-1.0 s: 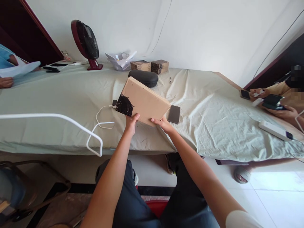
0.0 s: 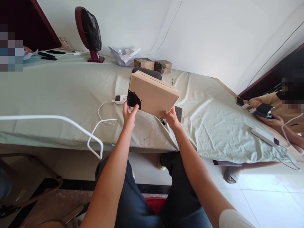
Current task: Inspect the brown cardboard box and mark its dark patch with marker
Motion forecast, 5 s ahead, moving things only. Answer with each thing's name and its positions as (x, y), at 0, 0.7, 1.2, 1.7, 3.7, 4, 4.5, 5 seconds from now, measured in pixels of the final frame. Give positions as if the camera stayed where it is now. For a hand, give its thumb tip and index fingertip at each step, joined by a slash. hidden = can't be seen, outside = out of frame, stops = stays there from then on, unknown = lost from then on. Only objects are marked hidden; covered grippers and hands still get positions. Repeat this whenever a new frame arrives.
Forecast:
brown cardboard box with black patch: (152, 95) (153, 93) (153, 96) (154, 98) (157, 105) (160, 106) (158, 103) (167, 110)
left hand: (139, 105)/(132, 97) (137, 107)/(134, 105) (142, 113)/(132, 103) (143, 114)/(134, 108) (145, 121)/(138, 108) (145, 123)/(146, 113) unknown
right hand: (165, 111)/(165, 100) (171, 101)/(166, 100) (177, 103)/(167, 100) (176, 103)/(170, 101) (182, 96)/(175, 100) (184, 98)/(178, 101) (182, 104)/(188, 85) (184, 108)/(180, 92)

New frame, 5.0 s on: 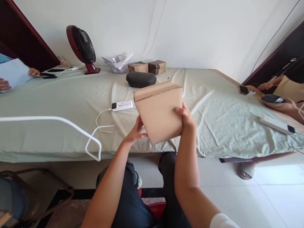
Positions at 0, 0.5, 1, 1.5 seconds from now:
brown cardboard box with black patch: (160, 112) (149, 108) (143, 97) hidden
left hand: (147, 135)/(144, 112) (143, 125)/(135, 114) (138, 123)/(137, 112) (137, 120)/(120, 106)
right hand: (175, 108)/(170, 91) (162, 97)/(161, 88) (153, 98)/(155, 96) unknown

